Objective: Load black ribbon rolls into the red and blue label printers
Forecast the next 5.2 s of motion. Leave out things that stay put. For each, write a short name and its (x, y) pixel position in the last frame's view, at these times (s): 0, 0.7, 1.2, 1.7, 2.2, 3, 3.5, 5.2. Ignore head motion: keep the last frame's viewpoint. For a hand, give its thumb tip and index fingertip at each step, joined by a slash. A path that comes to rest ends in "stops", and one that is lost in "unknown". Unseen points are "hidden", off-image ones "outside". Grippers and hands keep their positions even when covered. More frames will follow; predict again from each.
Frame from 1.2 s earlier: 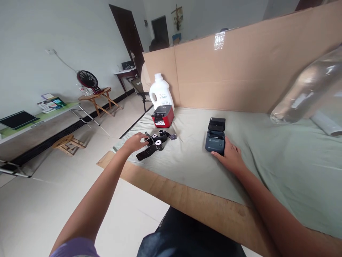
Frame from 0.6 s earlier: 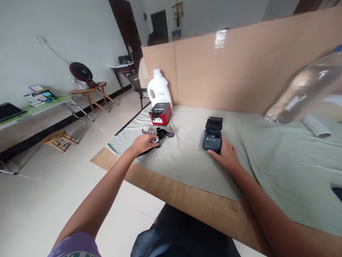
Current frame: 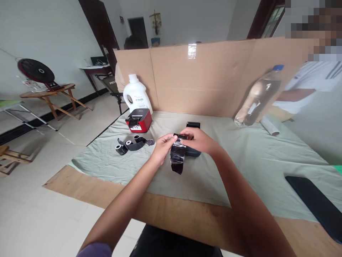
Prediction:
black ribbon roll: (180, 138) (192, 134) (191, 137) (192, 141) hidden hidden hidden hidden
left hand: (178, 136)/(178, 137) (194, 154)/(181, 143) (194, 154)/(184, 144) (192, 157)/(193, 157) (189, 158)/(193, 158) (183, 146)/(184, 143) (190, 139)/(188, 134) (191, 140)/(188, 134)
right hand: (181, 142)/(179, 139) (195, 135)/(192, 134) (195, 138)/(192, 137) (196, 130)/(194, 126) (192, 139)/(194, 134) (192, 140)/(195, 135) (198, 142)/(194, 137) (190, 158)/(197, 143)

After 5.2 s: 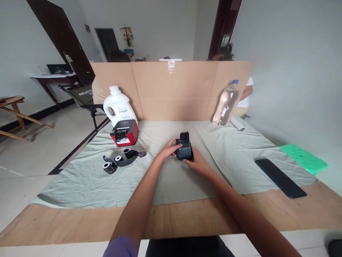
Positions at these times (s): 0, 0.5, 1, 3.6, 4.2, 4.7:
dark blue label printer: (184, 150) (212, 139) (236, 131) stops
red and black label printer: (125, 133) (125, 133) (125, 133) (184, 146) stops
left hand: (182, 144)/(178, 139) (183, 149)/(178, 142) (182, 150)/(181, 147) (177, 152)/(173, 142) (177, 153)/(174, 149) (172, 148)/(170, 136)

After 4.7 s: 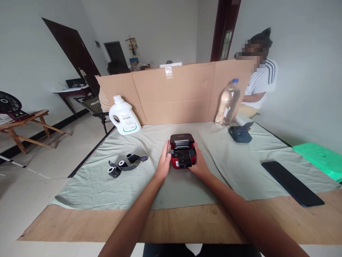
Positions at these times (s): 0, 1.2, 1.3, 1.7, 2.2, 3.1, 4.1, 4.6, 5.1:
black ribbon roll: hidden (174, 141) (153, 140) (111, 146) (120, 155) stops
black ribbon roll: (131, 158) (131, 158) (131, 158) (131, 158) (131, 158) (131, 158) (150, 137) (179, 144) (181, 145)
left hand: (169, 152)/(168, 140) (173, 144)/(176, 141) (156, 141)/(156, 136) (115, 149)/(112, 148) (112, 155)/(109, 148) (119, 163)/(123, 154) (154, 132)/(151, 132) (182, 144)/(183, 146) (181, 152)/(183, 150)
right hand: (184, 161)/(195, 141) (187, 160)/(192, 143) (185, 160)/(192, 142) (184, 159)/(189, 141) (184, 160)/(190, 142) (185, 160)/(190, 142) (185, 161)/(190, 143) (184, 162)/(190, 143) (195, 150)/(196, 137)

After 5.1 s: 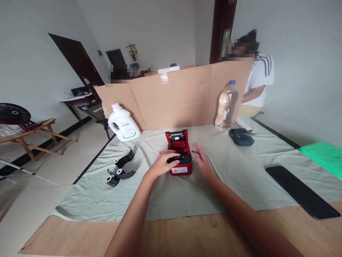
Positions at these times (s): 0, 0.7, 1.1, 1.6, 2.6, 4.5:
red and black label printer: (180, 157) (179, 156) (180, 157) (179, 157) (179, 157) (125, 146)
black ribbon roll: (119, 163) (119, 163) (119, 163) (119, 163) (125, 157) (124, 187)
left hand: (178, 160)/(181, 156) (176, 158)/(178, 156) (168, 154)/(169, 146) (169, 156)/(169, 147) (127, 156)/(127, 156) (117, 144)/(118, 147)
right hand: (193, 157)/(193, 143) (189, 151)/(189, 146) (189, 151)/(189, 142) (189, 152)/(189, 142) (189, 151)/(189, 143) (128, 153)/(134, 140)

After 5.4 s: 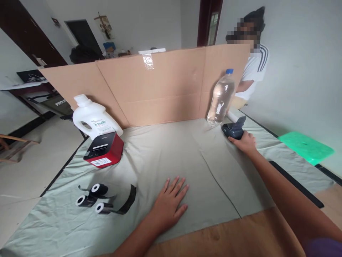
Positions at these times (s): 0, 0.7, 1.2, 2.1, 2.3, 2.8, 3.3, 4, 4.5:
dark blue label printer: (232, 131) (174, 150) (170, 158) (172, 159) (172, 160) (171, 160) (171, 159) (172, 158) (173, 161)
left hand: (187, 206)/(191, 187) (190, 224)/(194, 198) (191, 223)/(194, 203) (161, 164)/(165, 154) (160, 163)/(166, 155) (160, 164)/(166, 155) (160, 162)/(165, 152) (164, 150)/(168, 146) (170, 154)/(175, 151)
right hand: (228, 138)/(241, 133) (169, 156)/(181, 150) (165, 164)/(179, 157) (171, 170)/(177, 150) (171, 170)/(177, 150) (171, 170)/(175, 152) unknown

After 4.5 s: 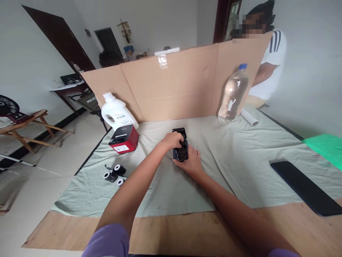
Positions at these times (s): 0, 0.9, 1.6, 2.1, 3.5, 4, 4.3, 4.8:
black ribbon roll: (182, 143) (131, 167) (132, 166) (132, 166) (122, 176) stops
black ribbon roll: (121, 182) hidden (123, 182) (154, 156) (183, 132) (180, 137) (179, 142) (180, 145)
left hand: (179, 146)/(183, 144) (135, 167)/(131, 165) (123, 188)/(122, 180) (151, 155)/(153, 154) (127, 175)/(116, 174) (184, 159)/(177, 150) (183, 161)/(174, 152) (184, 162)/(177, 152)
right hand: (175, 159)/(185, 145) (175, 159)/(185, 145) (175, 159)/(185, 146) (178, 151)/(186, 138) (184, 133)/(182, 132) (181, 137)/(178, 135) (182, 141)/(179, 139) (183, 142)/(184, 138)

